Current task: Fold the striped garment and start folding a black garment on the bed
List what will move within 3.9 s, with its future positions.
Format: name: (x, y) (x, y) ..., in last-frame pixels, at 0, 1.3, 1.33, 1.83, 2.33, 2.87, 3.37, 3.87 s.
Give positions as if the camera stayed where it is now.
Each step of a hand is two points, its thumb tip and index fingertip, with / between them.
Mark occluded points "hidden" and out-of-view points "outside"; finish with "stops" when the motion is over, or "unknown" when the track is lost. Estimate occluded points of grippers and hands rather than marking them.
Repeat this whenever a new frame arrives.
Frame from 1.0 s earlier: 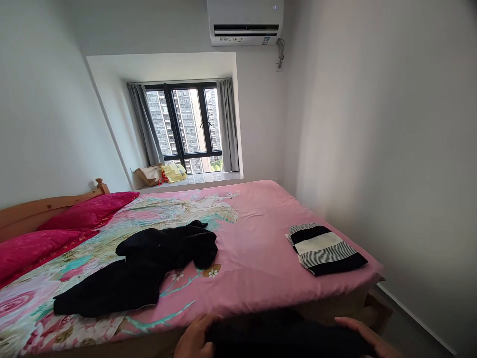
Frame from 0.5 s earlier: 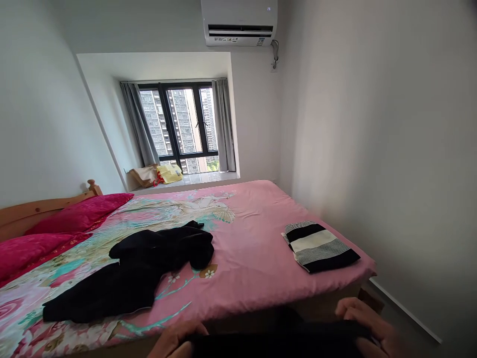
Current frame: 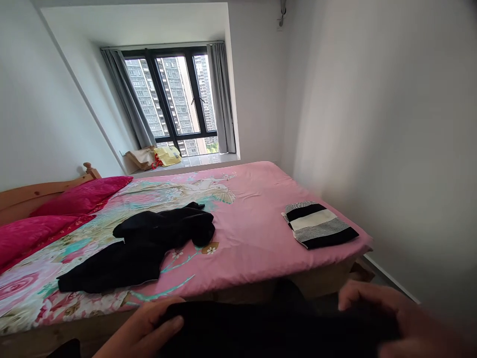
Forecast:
black drawstring shorts: (277, 330) (239, 248) (239, 248) (234, 253) (241, 261) (243, 257) stops
left hand: (183, 316)/(186, 307) (213, 265)/(215, 259) (214, 264)/(215, 259) (197, 273)/(192, 271) (213, 302)/(211, 313) (234, 266)/(237, 259) stops
right hand: (368, 352)/(342, 317) (260, 272)/(252, 267) (259, 274)/(250, 268) (258, 261)/(258, 270) (265, 288)/(263, 297) (253, 274)/(253, 287) unknown

